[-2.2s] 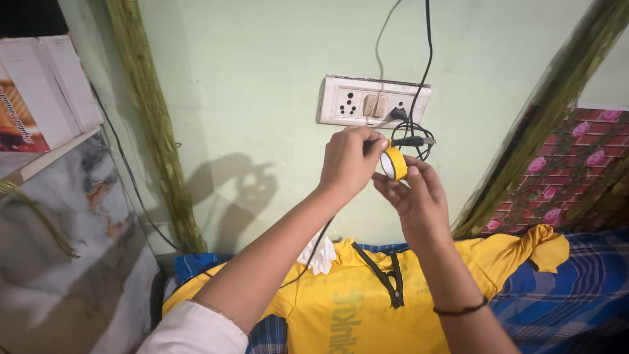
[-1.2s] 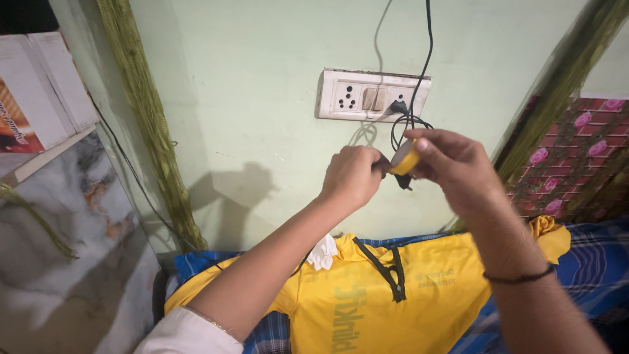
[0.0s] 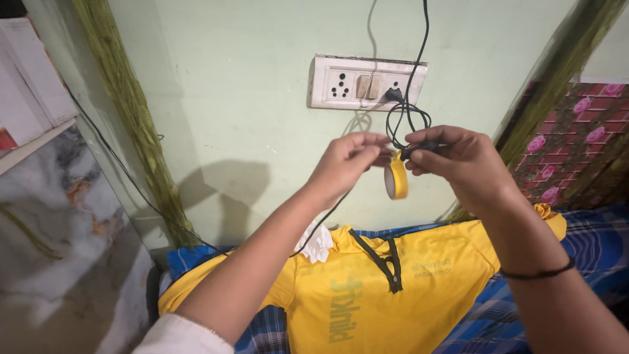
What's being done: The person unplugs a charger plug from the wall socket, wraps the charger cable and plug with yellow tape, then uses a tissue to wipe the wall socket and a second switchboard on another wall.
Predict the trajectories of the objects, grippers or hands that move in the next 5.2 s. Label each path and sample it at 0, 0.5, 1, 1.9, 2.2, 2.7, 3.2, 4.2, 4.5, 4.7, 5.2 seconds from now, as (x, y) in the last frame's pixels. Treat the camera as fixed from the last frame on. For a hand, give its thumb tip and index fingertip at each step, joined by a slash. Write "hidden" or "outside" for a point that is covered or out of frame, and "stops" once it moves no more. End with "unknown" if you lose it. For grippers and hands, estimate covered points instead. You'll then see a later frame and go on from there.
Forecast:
yellow tape roll: (396, 179) (402, 178) (398, 177) (400, 186) (413, 181) (417, 139) (404, 135) (421, 152) (421, 155) (417, 149) (395, 149)
black two-pin plug with cable: (423, 149) (430, 141) (427, 143) (417, 151) (431, 160) (422, 172) (429, 172) (449, 177) (431, 191) (416, 183) (387, 185)
left hand: (383, 146)/(392, 135) (400, 158)/(395, 159) (397, 156)/(387, 158) (398, 159)/(397, 161) (404, 161)/(405, 163) (394, 158)/(389, 155) (421, 155)/(404, 120) (429, 141)/(417, 167) (426, 150)/(421, 140) (397, 132)/(370, 125) (375, 154)/(375, 162)
right hand: (418, 154)/(411, 142) (419, 152)/(416, 141) (415, 152)/(413, 141) (410, 174)/(406, 161) (407, 170)/(413, 153) (409, 143)/(403, 144) (424, 161)/(416, 156) (432, 184)/(440, 167) (425, 174)/(435, 132) (411, 165)/(430, 127) (402, 153)/(406, 134)

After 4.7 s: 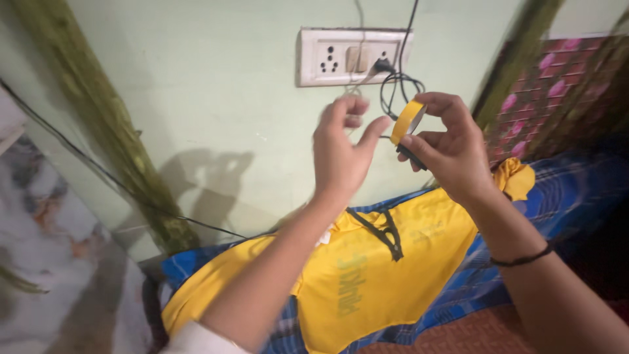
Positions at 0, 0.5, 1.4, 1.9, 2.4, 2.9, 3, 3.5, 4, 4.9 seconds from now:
yellow tape roll: (409, 122) (383, 123) (378, 124) (395, 116) (378, 116) (393, 125) (394, 125) (398, 125) (395, 122) (403, 118)
black two-pin plug with cable: (411, 155) (375, 159) (375, 153) (391, 142) (399, 126) (372, 101) (372, 108) (361, 105) (364, 96) (401, 93)
left hand: (395, 107)/(363, 103) (361, 130)/(360, 138) (357, 133)/(357, 134) (373, 124)/(371, 126) (371, 123)/(376, 116) (371, 134)/(365, 133) (373, 134)/(369, 133) (373, 128)/(368, 129) (369, 119)/(367, 124) (382, 127)/(378, 130)
right hand: (405, 138)/(419, 98) (390, 127)/(392, 107) (397, 120)/(377, 109) (394, 117)/(388, 102) (390, 123)/(375, 112) (385, 135)/(377, 118) (384, 134)/(378, 115) (389, 134)/(387, 113) (387, 131)/(393, 118) (415, 123)/(413, 100)

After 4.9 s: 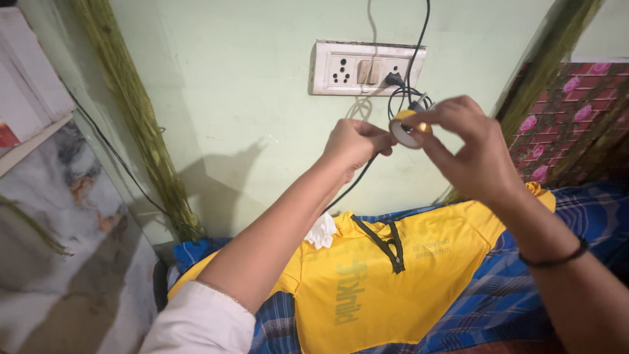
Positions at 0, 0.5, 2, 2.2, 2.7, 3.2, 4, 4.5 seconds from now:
yellow tape roll: (410, 129) (421, 105) (397, 118) (392, 114) (408, 105) (399, 135) (383, 124) (373, 118)
black two-pin plug with cable: (417, 107) (419, 118) (409, 141) (409, 140) (407, 138) (421, 127) (396, 118) (368, 92)
left hand: (395, 139)/(392, 141) (403, 133)/(397, 137) (382, 142)/(382, 138) (378, 134)/(373, 127) (390, 132)/(387, 130) (386, 128)/(384, 126) (378, 120)/(379, 114) (358, 107)/(357, 112)
right hand: (421, 135)/(421, 113) (432, 102)/(424, 75) (410, 93)/(404, 110) (379, 143)/(391, 104) (398, 110)/(402, 86) (399, 102)/(386, 128) (391, 129)/(396, 121) (373, 132)/(372, 114)

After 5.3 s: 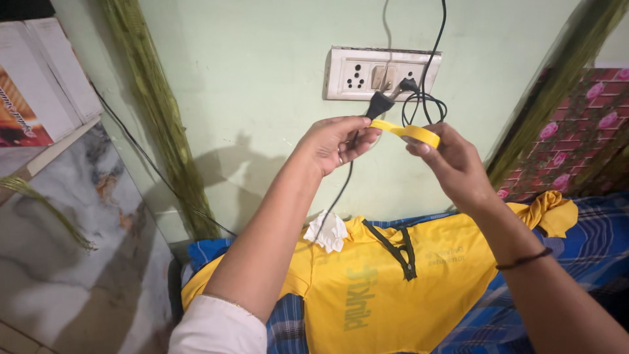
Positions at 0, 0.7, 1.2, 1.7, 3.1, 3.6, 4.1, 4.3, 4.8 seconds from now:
yellow tape roll: (421, 137) (413, 136) (422, 136) (426, 132) (443, 132) (453, 79) (444, 81) (445, 110) (447, 167)
black two-pin plug with cable: (379, 104) (371, 97) (378, 92) (370, 77) (387, 91) (449, 129) (467, 142) (472, 133) (468, 124)
left hand: (363, 123)/(368, 125) (360, 111)/(361, 117) (368, 101)/(367, 108) (366, 90)/(375, 94) (378, 109)/(375, 104) (418, 130)/(421, 130) (435, 136)/(421, 113) (441, 132)/(438, 112) (438, 130)/(428, 113)
right hand: (417, 147)/(412, 137) (422, 148)/(418, 131) (434, 149)/(424, 139) (454, 146)/(435, 139) (443, 161)/(441, 147) (459, 83)/(449, 81) (450, 122)/(454, 66) (460, 115)/(478, 38) (463, 126)/(450, 131)

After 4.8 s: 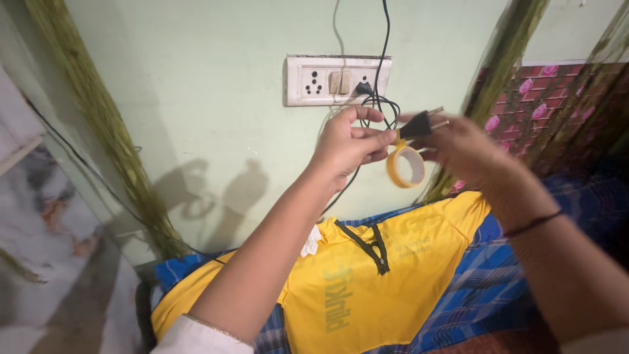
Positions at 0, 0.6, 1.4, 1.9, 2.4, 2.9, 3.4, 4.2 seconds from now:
yellow tape roll: (405, 167) (393, 155) (383, 132) (336, 117) (315, 113) (298, 140) (295, 154) (299, 143)
black two-pin plug with cable: (416, 126) (390, 120) (345, 125) (303, 128) (290, 130) (272, 144) (271, 138) (268, 140)
left hand: (391, 134)/(380, 119) (377, 136)/(377, 131) (355, 139)/(342, 134) (316, 144)/(304, 137) (300, 137)/(293, 140) (274, 131)/(277, 131) (272, 129)/(276, 131) (289, 141)/(282, 141)
right hand: (413, 128)/(404, 134) (397, 146)/(388, 139) (367, 140)/(375, 124) (334, 128)/(326, 109) (320, 109)/(324, 92) (299, 148)/(306, 128) (295, 169)/(303, 160) (303, 138)/(294, 137)

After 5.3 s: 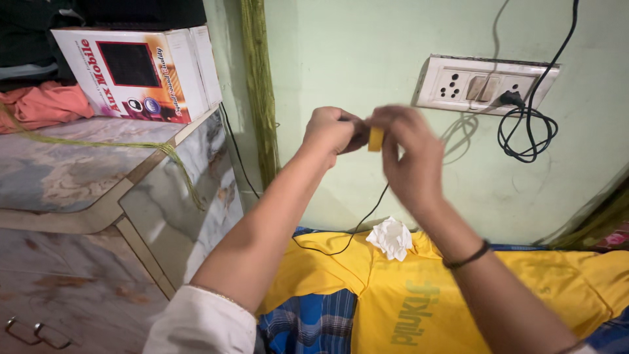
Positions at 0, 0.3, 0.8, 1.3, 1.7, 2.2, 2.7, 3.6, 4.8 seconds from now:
yellow tape roll: (375, 138) (373, 147) (368, 148) (370, 149) (373, 123) (376, 134) (380, 120) (360, 113) (105, 112)
black two-pin plug with cable: (352, 126) (351, 128) (346, 114) (339, 134) (336, 129) (346, 134) (346, 110) (327, 75) (290, 100)
left hand: (364, 123)/(362, 125) (370, 122)/(366, 123) (370, 121)/(362, 117) (360, 151)/(351, 146) (358, 135)/(351, 130) (362, 149)/(347, 137) (346, 136)/(317, 97) (345, 89)/(340, 101) (309, 106)/(306, 117)
right hand: (388, 137)/(373, 120) (378, 199)/(359, 184) (382, 154)/(367, 153) (381, 150)/(371, 144) (382, 121)/(379, 92) (378, 131)/(372, 120) (389, 113)/(376, 107) (359, 96)/(356, 96) (124, 105)/(127, 104)

